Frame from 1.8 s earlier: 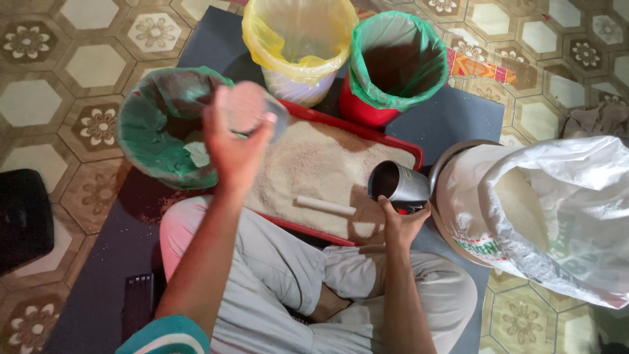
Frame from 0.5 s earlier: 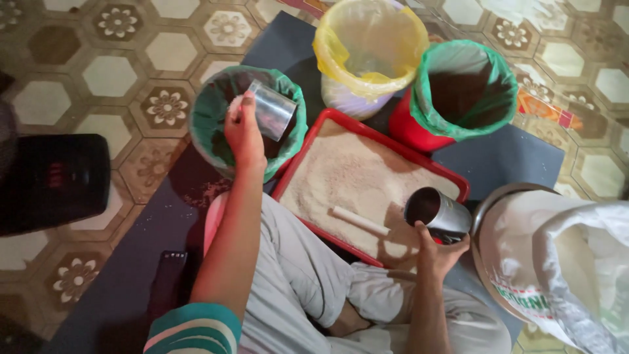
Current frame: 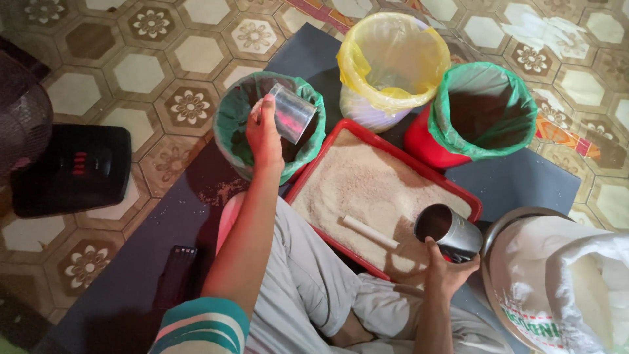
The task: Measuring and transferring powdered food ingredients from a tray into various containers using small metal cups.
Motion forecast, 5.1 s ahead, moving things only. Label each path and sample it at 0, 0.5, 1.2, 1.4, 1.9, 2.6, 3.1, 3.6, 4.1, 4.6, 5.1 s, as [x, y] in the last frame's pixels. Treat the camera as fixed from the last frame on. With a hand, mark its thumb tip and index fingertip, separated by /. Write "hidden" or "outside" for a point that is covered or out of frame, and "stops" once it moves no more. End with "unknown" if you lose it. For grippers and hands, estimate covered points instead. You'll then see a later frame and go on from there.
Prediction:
small shiny steel cup: [291, 113] [283, 112] [289, 113] [289, 114] [287, 113] [287, 114] [289, 115] [290, 115] [295, 118] [357, 171] [351, 193]
left hand: [267, 101]/[272, 98] [252, 99]/[266, 94] [256, 99]/[270, 95] [256, 100]/[268, 94] [253, 100]/[267, 95] [256, 102]/[268, 98] [258, 101]/[271, 95] [257, 102]/[272, 99] [275, 100]/[277, 101] [355, 153]/[345, 151] [353, 180]/[335, 182]

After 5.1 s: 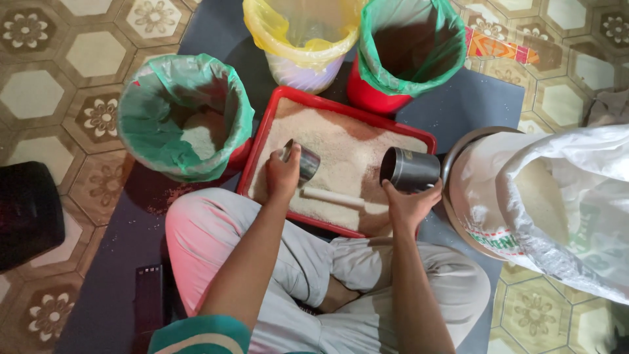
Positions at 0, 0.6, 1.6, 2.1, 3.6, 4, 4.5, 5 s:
small shiny steel cup: [302, 161] [322, 171] [304, 151] [341, 156] [345, 176] stops
large dark metal mug: [410, 169] [362, 176] [394, 153] [375, 160] [397, 166] stops
left hand: [300, 148]/[284, 153] [329, 188]/[306, 152] [322, 165]/[281, 136] [359, 176]/[318, 141] [316, 212]/[320, 189] [311, 198]/[310, 191] [306, 205]/[316, 187] [312, 211]/[319, 185]
right hand: [384, 184]/[439, 178] [338, 200]/[383, 175] [366, 172]/[415, 156] [354, 173]/[386, 165] [371, 188]/[426, 179] [367, 190]/[424, 178] [369, 189]/[430, 179] [367, 190]/[430, 179]

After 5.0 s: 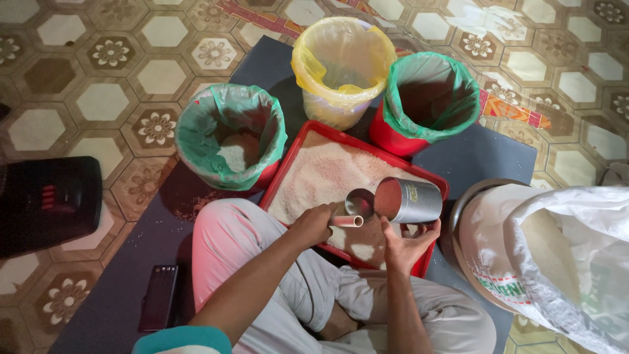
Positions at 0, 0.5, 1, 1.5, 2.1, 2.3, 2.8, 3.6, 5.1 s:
left hand: [325, 232]/[334, 209] [328, 226]/[336, 208] [326, 224]/[335, 211] [332, 223]/[333, 212] [330, 221]/[331, 214] [331, 221]/[332, 213] [331, 224]/[333, 214] [333, 227]/[333, 215] [333, 230]/[346, 214]

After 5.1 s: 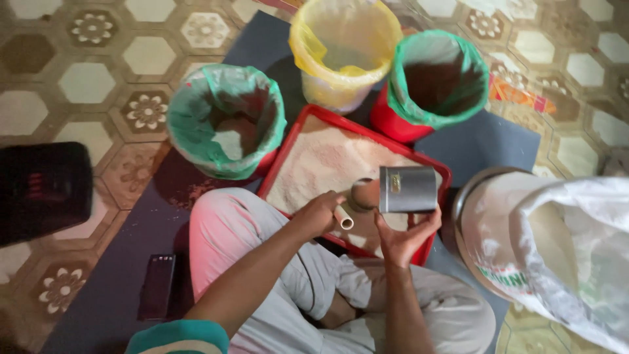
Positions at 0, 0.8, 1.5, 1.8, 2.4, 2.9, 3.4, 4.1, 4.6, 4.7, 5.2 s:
large dark metal mug: [408, 189] [405, 196] [436, 203] stops
short white leveling pipe: [342, 216] [347, 216] [359, 211] [366, 209] [366, 185] [356, 172] [366, 185] [364, 210] [363, 212] [357, 216] [353, 227]
left hand: [334, 219]/[348, 204] [334, 221]/[342, 210] [341, 219]/[342, 204] [344, 217]/[349, 202] [350, 201]/[351, 186] [345, 188]/[341, 176] [349, 198]/[350, 187] [345, 210]/[353, 201] [347, 213]/[352, 205] [346, 217]/[352, 209] [329, 225]/[337, 216]
right hand: [376, 211]/[439, 205] [378, 221]/[430, 208] [419, 206]/[462, 225] [418, 208]/[463, 224] [418, 210]/[464, 226] [417, 208]/[466, 227] [416, 208]/[465, 225] [416, 209]/[461, 225] stops

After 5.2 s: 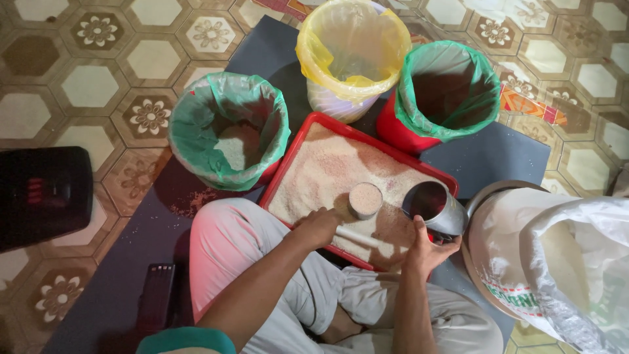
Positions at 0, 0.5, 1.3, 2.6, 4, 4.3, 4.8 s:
small shiny steel cup: [365, 201] [365, 201] [365, 201] [334, 143] [250, 117] stops
large dark metal mug: [434, 209] [434, 211] [435, 209] [430, 208] [411, 213] stops
left hand: [329, 232]/[337, 222] [330, 235]/[339, 232] [334, 237]/[343, 236] [348, 165]/[327, 116] [231, 98]/[224, 95] [225, 95]/[223, 97] [215, 92]/[222, 97]
right hand: [413, 217]/[460, 232] [412, 218]/[460, 232] [412, 216]/[461, 231] [411, 211]/[456, 228] [386, 224]/[440, 218] [384, 219]/[439, 218] [386, 218]/[436, 219]

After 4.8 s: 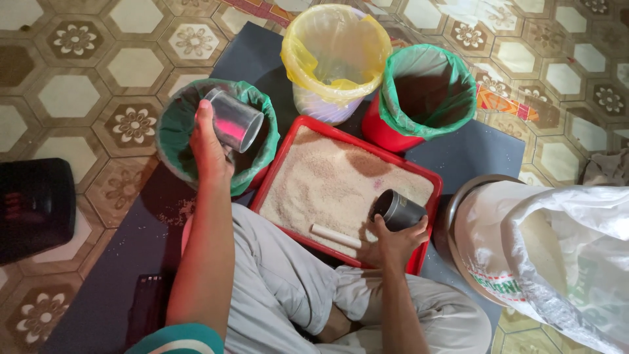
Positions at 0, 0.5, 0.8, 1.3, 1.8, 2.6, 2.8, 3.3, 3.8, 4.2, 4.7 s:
small shiny steel cup: [234, 120] [235, 121] [234, 121] [239, 120] [243, 124] [272, 128] [306, 151] [309, 190] [326, 204] [347, 201] [319, 186]
large dark metal mug: [399, 211] [400, 213] [400, 213] [401, 213] [400, 213] [400, 213] [401, 212] [406, 213] [379, 217] [386, 210] [410, 211]
left hand: [203, 98]/[210, 103] [202, 102]/[213, 103] [201, 100]/[210, 103] [214, 100]/[214, 100] [219, 102]/[212, 100] [266, 113]/[255, 98] [303, 139]/[291, 123] [314, 176]/[294, 176] [331, 221]/[320, 184] [353, 208]/[333, 186] [328, 199]/[306, 167]
right hand: [375, 218]/[423, 218] [378, 217]/[424, 218] [376, 216]/[424, 219] [377, 215]/[425, 217] [378, 215]/[426, 218] [380, 215]/[426, 217] [380, 215]/[426, 216] [379, 222]/[428, 214] [355, 232]/[403, 214] [377, 218]/[414, 216] [381, 219]/[433, 213]

